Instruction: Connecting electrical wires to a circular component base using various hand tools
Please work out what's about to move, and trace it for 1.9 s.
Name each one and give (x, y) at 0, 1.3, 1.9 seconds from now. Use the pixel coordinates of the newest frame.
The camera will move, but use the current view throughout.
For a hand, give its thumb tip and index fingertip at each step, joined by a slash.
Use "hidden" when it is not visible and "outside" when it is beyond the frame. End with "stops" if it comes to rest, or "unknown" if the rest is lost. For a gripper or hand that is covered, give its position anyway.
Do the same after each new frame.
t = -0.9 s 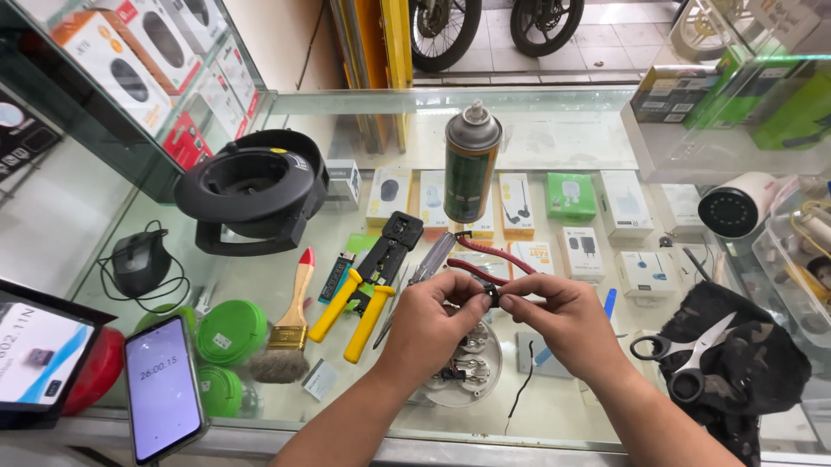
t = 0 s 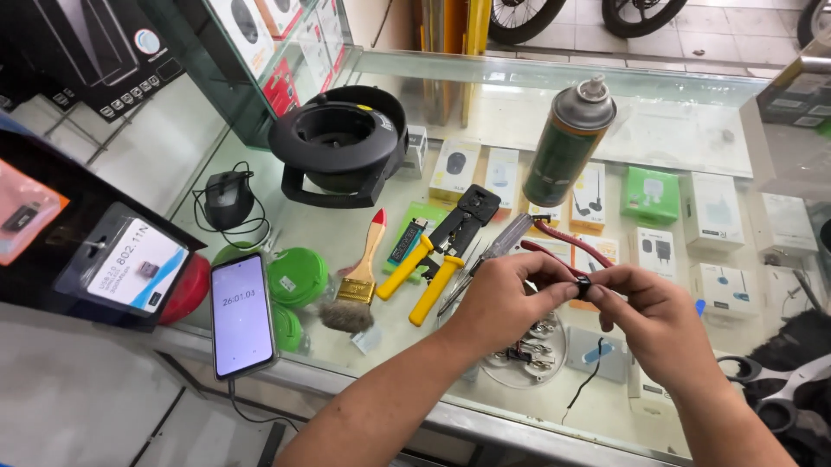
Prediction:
small black electrical component: (583, 287) (573, 280) (564, 272)
left hand: (572, 288)/(572, 280) (578, 291)/(588, 261) (562, 255)/(552, 285)
right hand: (595, 289)/(586, 285) (583, 278)/(574, 277) (577, 280)/(575, 267)

